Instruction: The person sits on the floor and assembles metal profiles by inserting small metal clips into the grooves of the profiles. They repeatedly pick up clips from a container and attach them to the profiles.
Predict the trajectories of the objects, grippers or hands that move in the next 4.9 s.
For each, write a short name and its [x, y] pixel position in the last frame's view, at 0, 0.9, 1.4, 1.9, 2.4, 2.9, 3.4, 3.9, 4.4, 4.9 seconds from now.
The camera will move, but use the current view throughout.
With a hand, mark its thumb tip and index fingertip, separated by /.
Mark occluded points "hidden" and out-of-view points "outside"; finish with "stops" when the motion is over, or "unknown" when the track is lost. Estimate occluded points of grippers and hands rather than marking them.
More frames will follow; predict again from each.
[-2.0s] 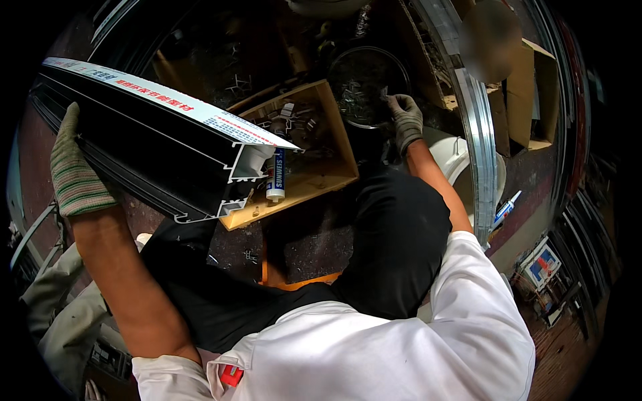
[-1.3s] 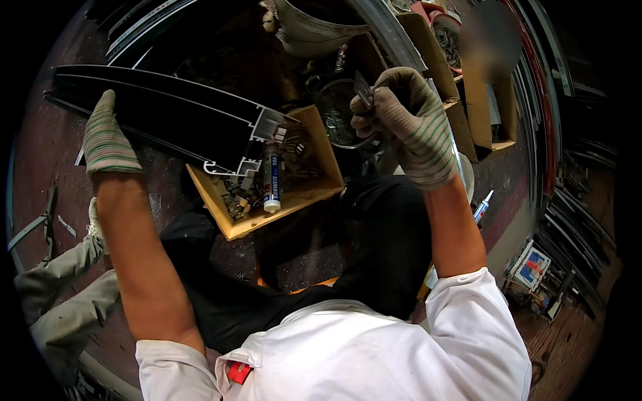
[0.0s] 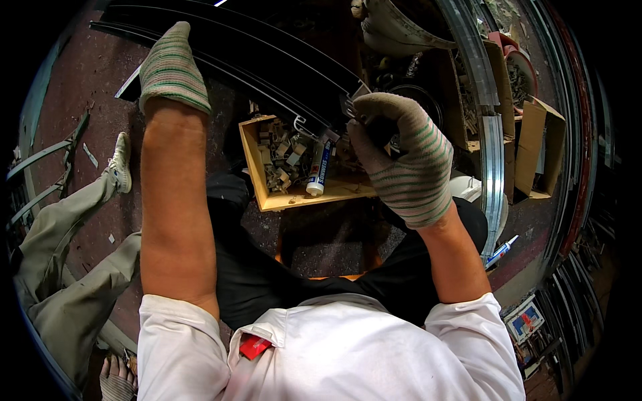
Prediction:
short black aluminium profile: [241, 58] [237, 56] [238, 57] [238, 58] [239, 57] [235, 62] [230, 56] [233, 48] [244, 41] [258, 46]
small flat metal clip: [350, 107] [329, 121] [326, 134] [326, 134] [326, 135] [313, 139] [307, 140] [299, 145] [318, 124] [325, 136]
left hand: [185, 16]/[166, 42] [183, 18]/[168, 43] [178, 19]/[173, 39] [180, 21]/[173, 40] [183, 22]/[172, 45] [186, 30]/[171, 57] [184, 31]/[172, 52] [175, 22]/[188, 23] outside outside/[235, 1]
right hand: [357, 129]/[361, 104] [344, 137]/[352, 125] [338, 153]/[338, 140] [336, 155]/[339, 142] [335, 154]/[335, 143] [329, 156]/[323, 142] [317, 154]/[322, 147] [312, 153]/[310, 148] [314, 141]/[318, 135] [317, 148]/[324, 146]

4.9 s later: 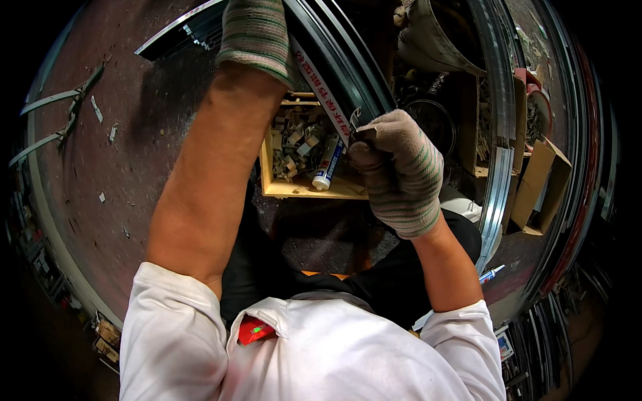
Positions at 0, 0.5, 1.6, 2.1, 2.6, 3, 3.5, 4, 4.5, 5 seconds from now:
short black aluminium profile: [316, 30] [301, 26] [266, 5] outside outside [251, 3] [312, 32] [255, 17] [242, 14] [241, 13]
small flat metal clip: [363, 134] [357, 116] hidden hidden hidden hidden hidden hidden hidden hidden
narrow silver corner connector: hidden hidden hidden hidden hidden [488, 287] [469, 221] [391, 174] [373, 159] [358, 155]
right hand: [353, 144]/[362, 143] [347, 131]/[359, 131] [503, 242]/[511, 245] [458, 271]/[478, 275] [461, 273]/[478, 275] [482, 284]/[489, 290] [501, 270]/[468, 212] [447, 208]/[389, 176] [421, 187]/[371, 169] [399, 174]/[357, 166]

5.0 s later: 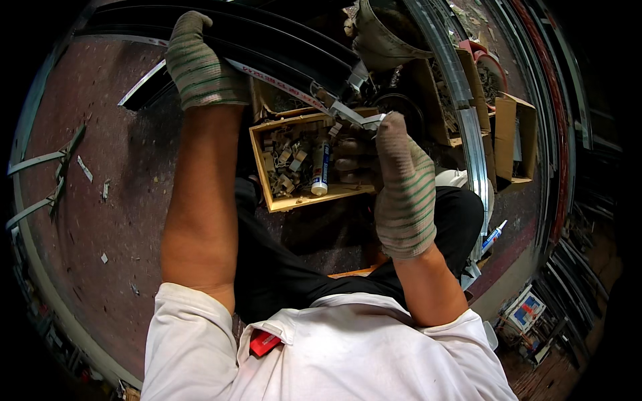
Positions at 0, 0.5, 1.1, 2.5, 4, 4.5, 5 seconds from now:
short black aluminium profile: [241, 40] [236, 38] [229, 42] [240, 45] [237, 48] [241, 46] [225, 53]
narrow silver corner connector: [356, 118] [343, 103] [277, 89] [315, 96] [328, 111] [326, 112] [284, 121]
wide silver corner connector: hidden hidden hidden [478, 92] [360, 79] [358, 79] [318, 76]
left hand: [205, 21]/[209, 17] [205, 21]/[212, 19] [209, 39]/[198, 34] [190, 25]/[192, 25] [192, 26]/[199, 28] [205, 25]/[208, 27] [190, 29]/[205, 24]
right hand: [388, 115]/[355, 133] [367, 104]/[332, 133] [447, 131]/[452, 128] [498, 106]/[488, 106] [388, 71]/[371, 87] [382, 121]/[380, 98] [405, 120]/[403, 120]

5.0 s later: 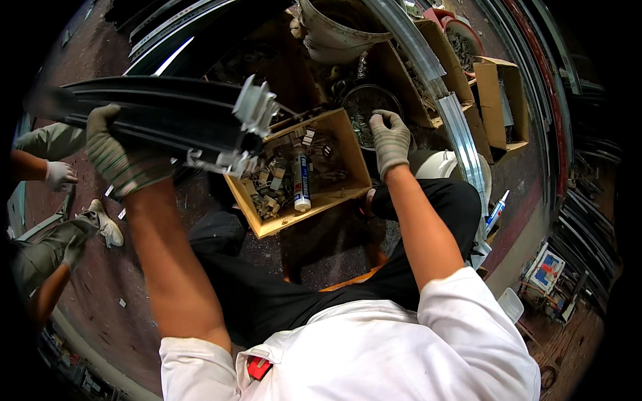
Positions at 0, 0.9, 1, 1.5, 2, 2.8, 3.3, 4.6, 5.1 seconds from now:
short black aluminium profile: [155, 115] [181, 112] [183, 109] [180, 93] [174, 85] [151, 137] [155, 123] stops
narrow silver corner connector: [234, 163] [274, 177] [283, 175] [306, 181] [321, 178] [232, 191] [216, 185] [226, 156] [229, 157]
wide silver corner connector: [256, 105] [296, 134] [302, 132] [320, 141] [333, 138] [253, 140] [241, 128] [244, 100] [248, 101]
small flat metal clip: hidden hidden hidden hidden hidden [330, 76] [308, 80] [290, 99] [280, 106]
left hand: [112, 110]/[130, 91] [158, 93]/[179, 84] [165, 93]/[177, 92] [189, 87]/[184, 89] [150, 88]/[163, 91] [110, 122]/[120, 122] [120, 105]/[145, 90] [113, 101]/[117, 102] [111, 102]/[115, 102]
right hand: [372, 116]/[372, 116] [358, 134]/[361, 136] [361, 130]/[358, 137] [364, 129]/[375, 130] [371, 115]/[383, 115] [347, 66]/[343, 65] [319, 73]/[317, 56] [301, 115]/[302, 99] [293, 121]/[293, 111]

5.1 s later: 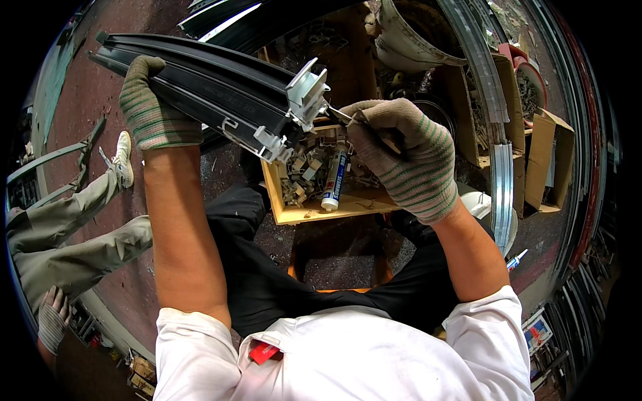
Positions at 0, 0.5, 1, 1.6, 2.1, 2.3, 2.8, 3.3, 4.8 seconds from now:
short black aluminium profile: [203, 85] [207, 88] [204, 90] [198, 86] [137, 117] [133, 132] [139, 141] [135, 145] hidden
narrow silver corner connector: [273, 146] [276, 155] [274, 161] [285, 158] [194, 148] [189, 148] [192, 149] [187, 154] hidden
wide silver corner connector: [308, 92] [313, 104] [309, 112] [313, 115] [208, 112] [197, 121] [197, 122] [189, 124] hidden
small flat metal clip: [345, 116] [341, 125] [331, 130] hidden hidden hidden hidden hidden hidden
long black aluminium profile: [276, 18] [276, 18] [276, 18] [276, 18] [276, 18] [276, 18] [276, 18] [277, 29] [256, 54]
left hand: [155, 57]/[160, 58] [161, 59]/[168, 59] [162, 67]/[168, 61] [161, 73]/[167, 73] [120, 114]/[121, 115] [125, 133]/[124, 133] [134, 141]/[132, 143] [126, 138]/[124, 139] [270, 59]/[271, 54]
right hand: [354, 137]/[357, 127] [345, 141]/[351, 134] [333, 145]/[342, 137] [318, 146]/[332, 138] [321, 139]/[322, 125] [329, 138]/[331, 129] [320, 103]/[324, 105] [273, 26]/[286, 34] [391, 61]/[384, 66]

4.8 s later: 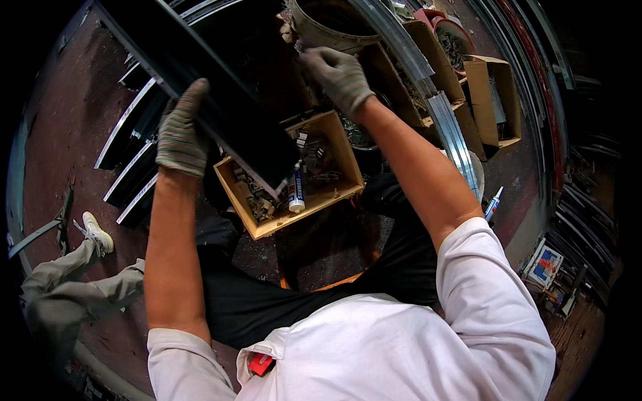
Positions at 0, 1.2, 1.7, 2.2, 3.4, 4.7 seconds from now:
long black aluminium profile: [196, 85] [194, 78] [204, 105] [172, 109] [184, 112] [188, 112]
small flat metal clip: hidden hidden [368, 99] [310, 63] [283, 84] [273, 92]
left hand: [208, 84]/[208, 80] [212, 83]/[203, 88] [178, 74]/[180, 81] [134, 84]/[138, 90] [140, 80]/[142, 90] [155, 85]/[161, 91]
right hand: [311, 57]/[307, 65] [354, 137]/[349, 134] [371, 95]/[373, 94] [321, 56]/[322, 53] [294, 88]/[296, 78] [286, 100]/[287, 93]

